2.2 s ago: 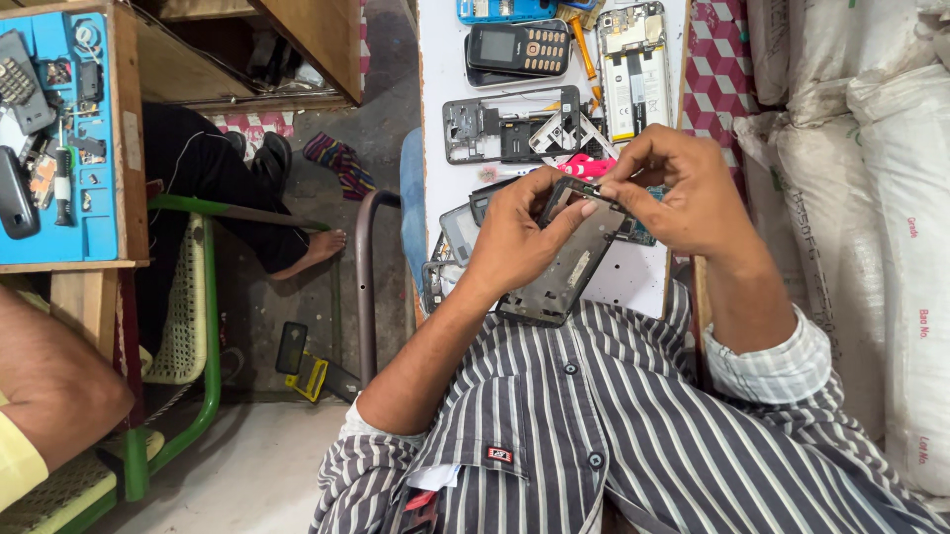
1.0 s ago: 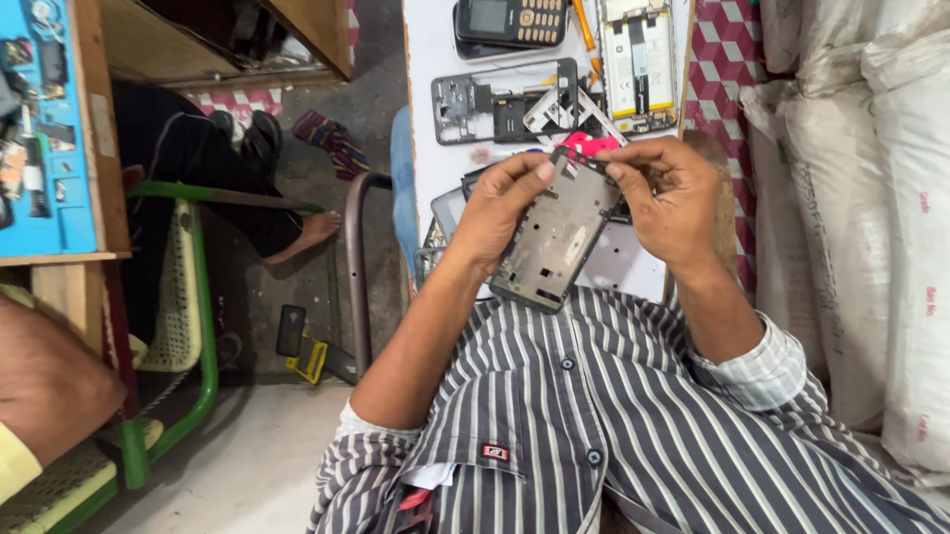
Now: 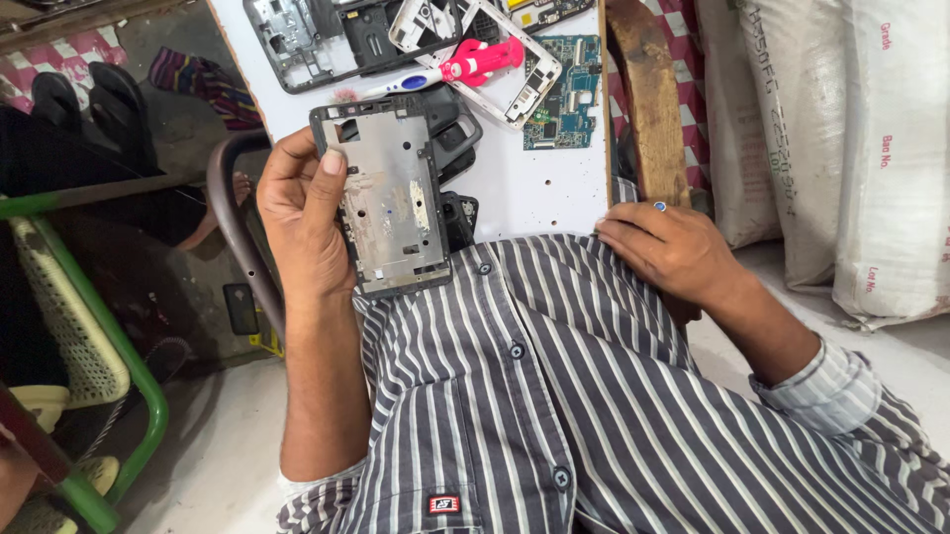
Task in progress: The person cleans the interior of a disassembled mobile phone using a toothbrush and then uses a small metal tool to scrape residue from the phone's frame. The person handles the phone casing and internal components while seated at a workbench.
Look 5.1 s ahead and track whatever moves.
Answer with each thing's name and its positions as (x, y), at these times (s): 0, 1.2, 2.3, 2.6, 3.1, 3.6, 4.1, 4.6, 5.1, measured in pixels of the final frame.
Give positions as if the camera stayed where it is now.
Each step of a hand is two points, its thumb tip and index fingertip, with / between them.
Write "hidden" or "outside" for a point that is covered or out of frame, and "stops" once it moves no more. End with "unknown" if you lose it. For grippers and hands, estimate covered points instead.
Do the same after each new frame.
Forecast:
dark phone frame with metal plate: (383, 196) (492, 222) (500, 215) (502, 213) (504, 207) (504, 205) (500, 205) (508, 203) (530, 188)
tiny metal piece: hidden (512, 193) (497, 189) (497, 188) (495, 185) (506, 112) (501, 116) hidden hidden
left hand: (338, 155)/(333, 132) (494, 218)/(489, 186) (486, 195)/(492, 177) (488, 191)/(494, 173) (485, 191)/(490, 179) (481, 183)/(476, 148) (490, 192)/(459, 127) (497, 183)/(467, 117) (495, 210)/(469, 122)
right hand: (607, 243)/(603, 225) (519, 185)/(528, 180) (492, 198)/(511, 186) (491, 195)/(505, 187) (494, 196)/(506, 190) (520, 118)/(534, 108) (510, 120)/(522, 113) (523, 113)/(534, 100) (564, 75)/(559, 50)

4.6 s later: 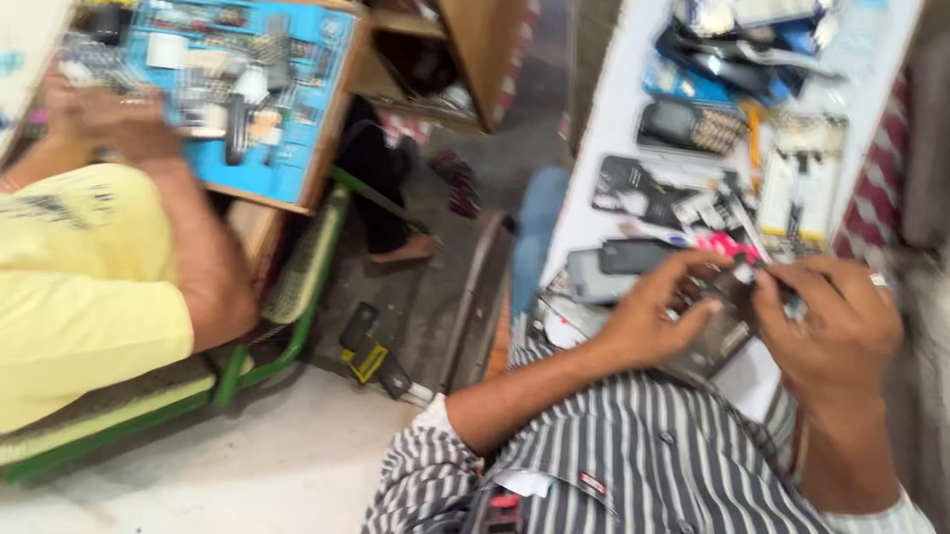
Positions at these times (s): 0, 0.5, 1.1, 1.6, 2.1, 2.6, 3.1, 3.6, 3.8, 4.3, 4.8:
dark phone frame with metal plate: (717, 326) (722, 331) (712, 318) (701, 332) (699, 319) (714, 303) (713, 295) (624, 285) (614, 284) (618, 286) (627, 288)
left hand: (715, 310)/(724, 261) (713, 322)/(737, 262) (698, 307)/(724, 251) (700, 315)/(720, 254) (685, 308)/(691, 229) (725, 357)/(726, 251) (714, 349)/(717, 249) (616, 263)/(678, 220) (581, 250)/(663, 223) (585, 251)/(662, 216) (595, 253)/(674, 233)
right hand: (761, 279)/(776, 275) (775, 280)/(778, 264) (764, 262)/(767, 263) (753, 267)/(749, 256) (756, 266)/(748, 257) (762, 266)/(744, 258) (774, 266)/(739, 262) (719, 307)/(713, 294) (715, 316)/(710, 303) (694, 318)/(694, 307) (687, 328)/(688, 313)

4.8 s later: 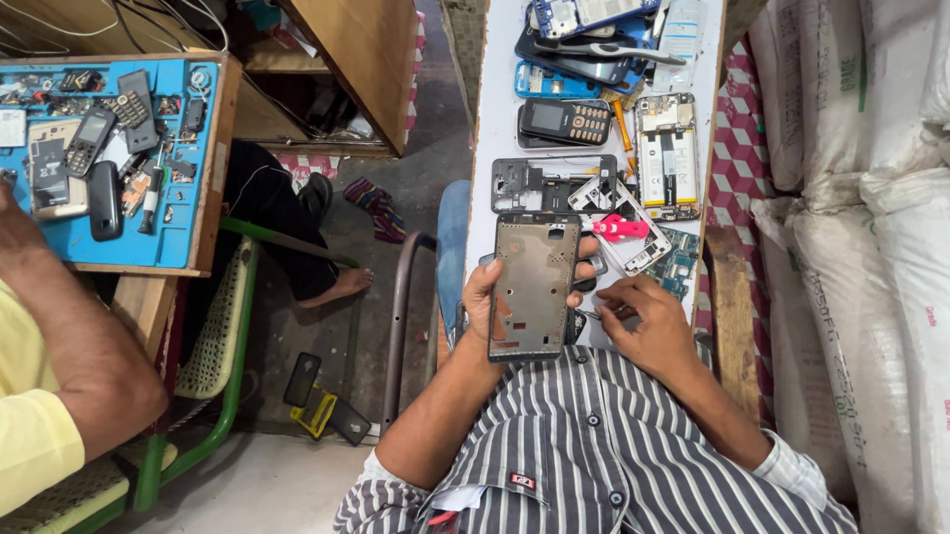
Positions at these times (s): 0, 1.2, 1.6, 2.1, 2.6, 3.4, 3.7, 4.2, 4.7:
dark phone frame with metal plate: (533, 286) (504, 280) (506, 282) (507, 285) (507, 284) (507, 286) (532, 288) (572, 307) (582, 307)
left hand: (494, 260)/(565, 225) (461, 254)/(522, 220) (462, 257)/(522, 221) (461, 256)/(522, 220) (464, 255)/(522, 220) (473, 269)/(527, 220) (514, 277)/(531, 204) (556, 264)/(589, 224) (569, 257)/(583, 245)
right hand: (603, 309)/(601, 295) (600, 314)/(600, 306) (602, 314)/(603, 307) (598, 313)/(601, 305) (601, 320)/(606, 308) (618, 316)/(617, 307) (622, 303)/(620, 293) (639, 289)/(637, 278) (648, 281)/(647, 258)

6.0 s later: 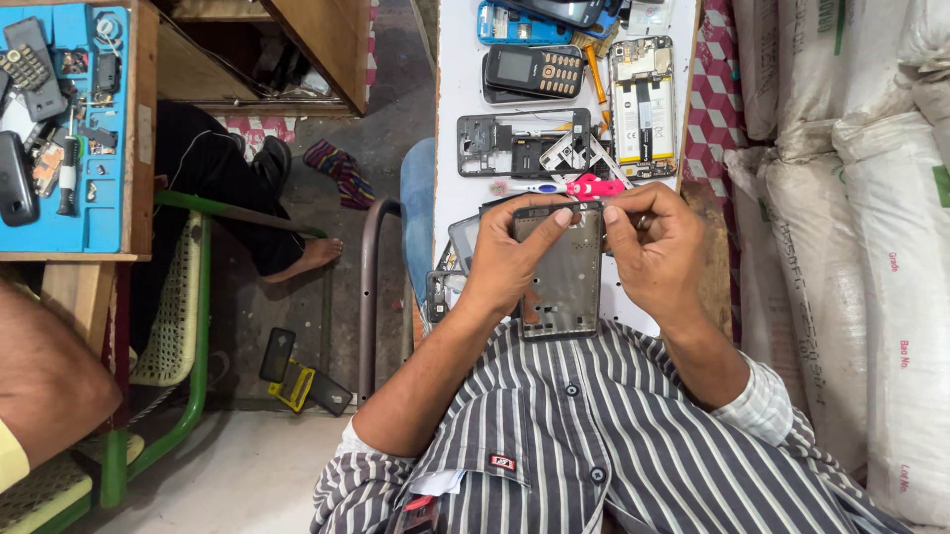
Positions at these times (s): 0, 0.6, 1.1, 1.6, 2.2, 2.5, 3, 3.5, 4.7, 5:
right hand: (611, 208)/(615, 208) (614, 200)/(618, 205) (611, 201)/(611, 203) (607, 200)/(612, 204) (601, 197)/(600, 193) (599, 207)/(604, 198) (603, 202)/(603, 190) (599, 195)/(611, 174) (603, 186)/(612, 180) (610, 183)/(623, 180)

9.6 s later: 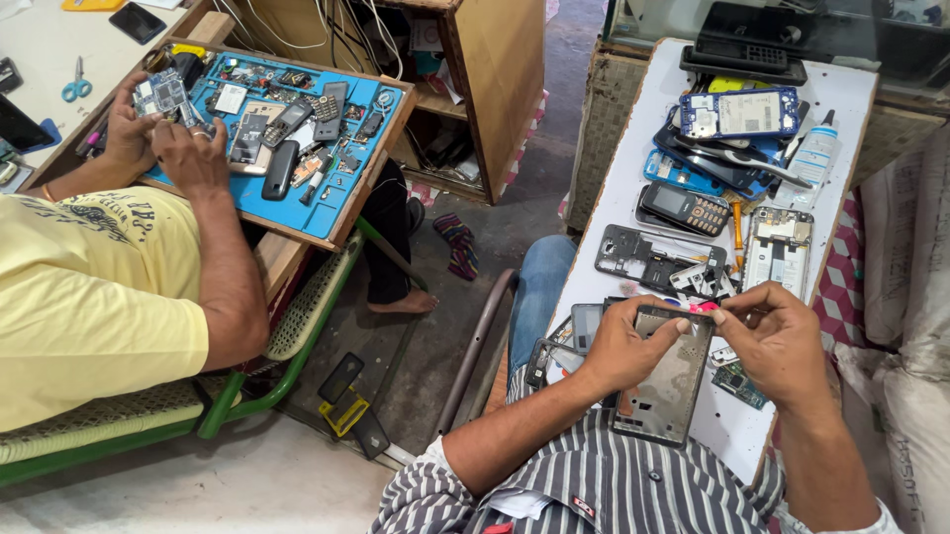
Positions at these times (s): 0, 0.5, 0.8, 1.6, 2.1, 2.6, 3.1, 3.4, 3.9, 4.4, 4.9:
tiny metal piece: (711, 313) (708, 311) (717, 311) (713, 311) (713, 308) (732, 316) (731, 307) (716, 306) (714, 311) stops
right hand: (718, 313)/(725, 306) (717, 311)/(729, 305) (725, 309)/(736, 303) (722, 314)/(728, 304) (724, 306)/(732, 297) (747, 306)/(758, 296) (746, 308)/(753, 301) (735, 304)/(742, 298) (725, 311)/(736, 308) (733, 310)/(743, 308) (727, 319)/(742, 316)

